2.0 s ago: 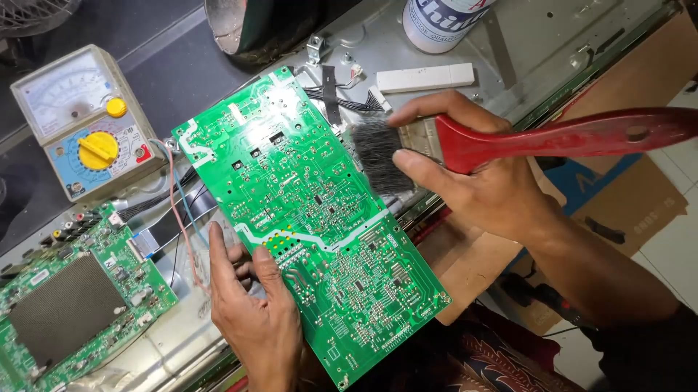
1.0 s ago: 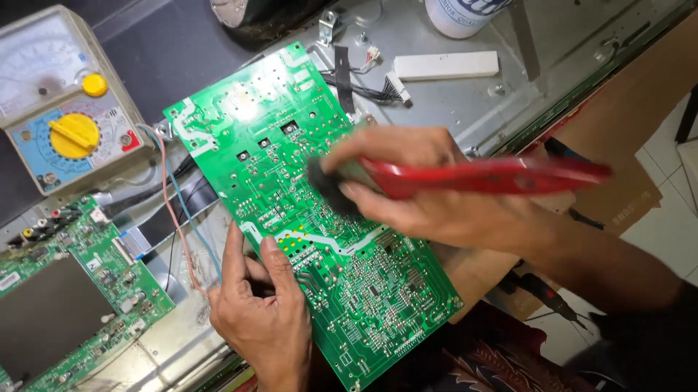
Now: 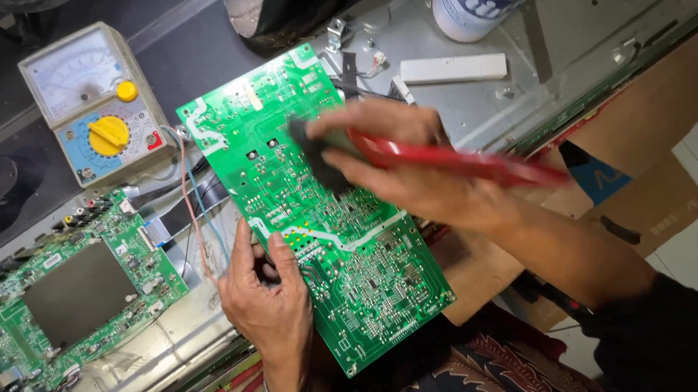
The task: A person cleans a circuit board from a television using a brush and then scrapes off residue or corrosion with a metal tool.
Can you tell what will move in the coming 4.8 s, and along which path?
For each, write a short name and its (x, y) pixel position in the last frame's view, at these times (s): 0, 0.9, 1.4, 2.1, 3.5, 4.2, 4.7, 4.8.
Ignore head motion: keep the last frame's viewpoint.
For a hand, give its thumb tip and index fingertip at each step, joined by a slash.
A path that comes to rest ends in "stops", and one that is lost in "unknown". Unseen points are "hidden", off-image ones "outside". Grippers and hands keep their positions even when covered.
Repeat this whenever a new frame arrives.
large green circuit board: (316, 209) (322, 227) (324, 223) (336, 221) (336, 223) (336, 223) (330, 216) (326, 214)
red-handled paintbrush: (398, 156) (326, 147) (363, 205) (196, 96) (427, 186) (467, 176) (430, 142) (412, 141)
analog multimeter with leads: (95, 106) (95, 106) (95, 106) (95, 106) (93, 100) (41, 118) (65, 118) (65, 118)
left hand: (277, 238)/(243, 220) (261, 250)/(244, 223) (274, 243)/(249, 223) (277, 247)/(248, 227) (162, 100)/(44, 85) outside (215, 151)/(191, 131) (211, 149)/(185, 124)
right hand: (327, 151)/(315, 129) (281, 145)/(259, 126) (305, 245)/(310, 244) (175, 121)/(151, 108) (373, 225)/(360, 188) (398, 212)/(391, 182) (360, 161)/(359, 124) (344, 160)/(340, 122)

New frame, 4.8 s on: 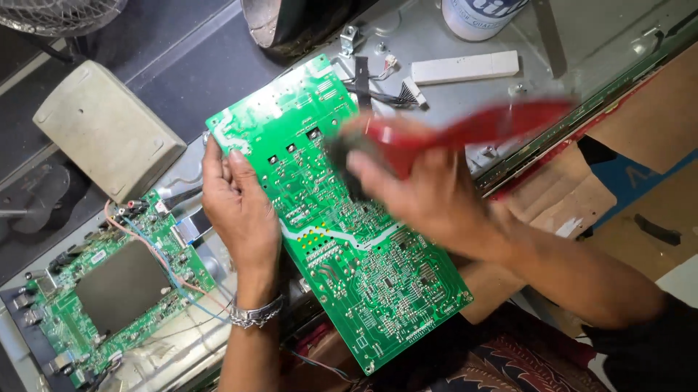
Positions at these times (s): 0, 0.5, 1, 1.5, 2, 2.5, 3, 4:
large green circuit board: (340, 213) (333, 209) (332, 217) (330, 215) (333, 215) (323, 215) (339, 225) (344, 236)
red-handled paintbrush: (420, 142) (460, 154) (443, 215) (437, 179) (422, 174) (432, 330) (368, 208) (344, 222)
left hand: (235, 155)/(211, 133) (230, 147)/(219, 127) (228, 142)/(226, 124) (217, 144)/(200, 137) (209, 149)/(196, 143) (201, 150)/(189, 135) (206, 153)/(195, 137) (161, 176)/(209, 134)
right hand: (355, 161)/(351, 126) (390, 182)/(375, 157) (399, 227)/(368, 201) (395, 176)/(391, 170) (365, 203)/(355, 195) (390, 320)/(374, 322) (329, 218)/(310, 201) (282, 213)/(261, 232)

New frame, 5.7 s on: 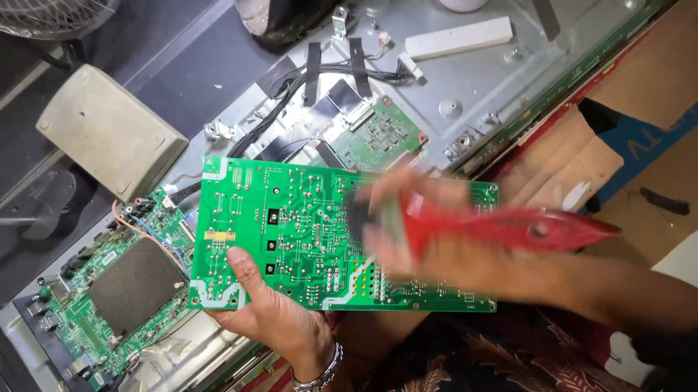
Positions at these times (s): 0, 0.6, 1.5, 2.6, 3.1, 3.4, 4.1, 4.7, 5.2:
large green circuit board: (344, 240) (346, 235) (350, 233) (352, 231) (350, 229) (352, 231) (358, 227) (351, 239) (342, 242)
red-handled paintbrush: (447, 222) (451, 246) (411, 228) (387, 201) (399, 210) (401, 148) (543, 107) (587, 102) (440, 83)
left hand: (232, 252)/(197, 262) (235, 247)/(198, 250) (236, 245)/(199, 258) (239, 245)/(204, 246) (235, 247)/(199, 252) (238, 247)/(203, 251) (236, 235)/(203, 236) (235, 312)/(227, 276) unknown
right hand: (372, 227)/(382, 188) (413, 218)/(393, 203) (401, 250)/(365, 230) (369, 188)/(348, 178) (381, 246)/(361, 236) (393, 177)/(367, 169) (499, 155)/(575, 145) (531, 139)/(550, 83) (466, 92)/(454, 54)

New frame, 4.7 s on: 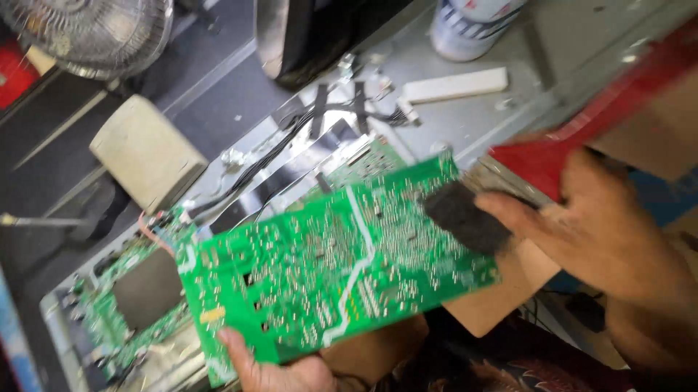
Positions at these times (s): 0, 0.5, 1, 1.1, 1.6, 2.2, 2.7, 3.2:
large green circuit board: (336, 267) (330, 269) (325, 270) (350, 271) (359, 301) (323, 171) (339, 181) (333, 176)
red-handled paintbrush: (551, 158) (425, 129) stops
flat metal blade: (539, 59) (539, 59) (538, 136) (538, 152) (537, 234) (389, 43) (377, 76) (333, 126)
right hand: (487, 192)/(508, 142) (438, 144)/(434, 108) (515, 69)/(553, 66) (528, 66)/(552, 80) (539, 277)/(509, 257) (393, 79)/(404, 97) (372, 94)/(380, 86) (303, 143)/(306, 130)

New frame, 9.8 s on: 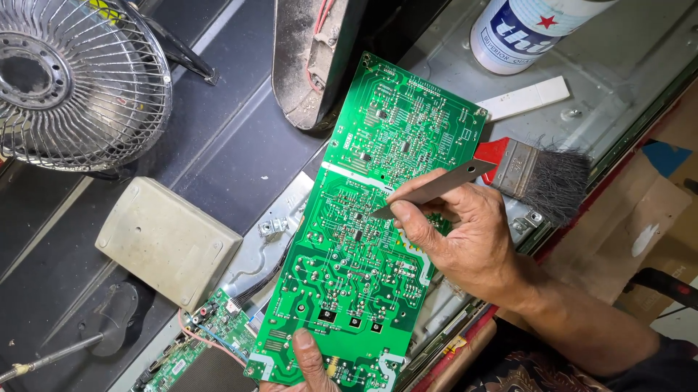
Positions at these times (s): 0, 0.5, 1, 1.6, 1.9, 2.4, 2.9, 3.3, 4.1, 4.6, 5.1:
large green circuit board: (366, 229) (379, 238) (404, 287) (403, 281) (399, 284) stops
flat metal blade: (434, 188) (562, 177) (614, 198) (497, 255) (482, 268) (496, 214) (472, 222) (462, 224) (465, 219) (465, 221) (461, 224)
left hand: (300, 332)/(272, 348) (280, 323)/(272, 371) (282, 296)/(288, 304) (288, 275)/(292, 264) (287, 277)/(291, 260) (289, 276)/(290, 260) (294, 278)/(290, 259) stops
right hand: (398, 208)/(395, 202) (506, 204)/(497, 192) (558, 238)/(541, 233) (464, 273)/(462, 269) (451, 282)/(449, 276) (470, 243)/(460, 230) (443, 253)/(436, 240) (434, 255)/(431, 248) stops

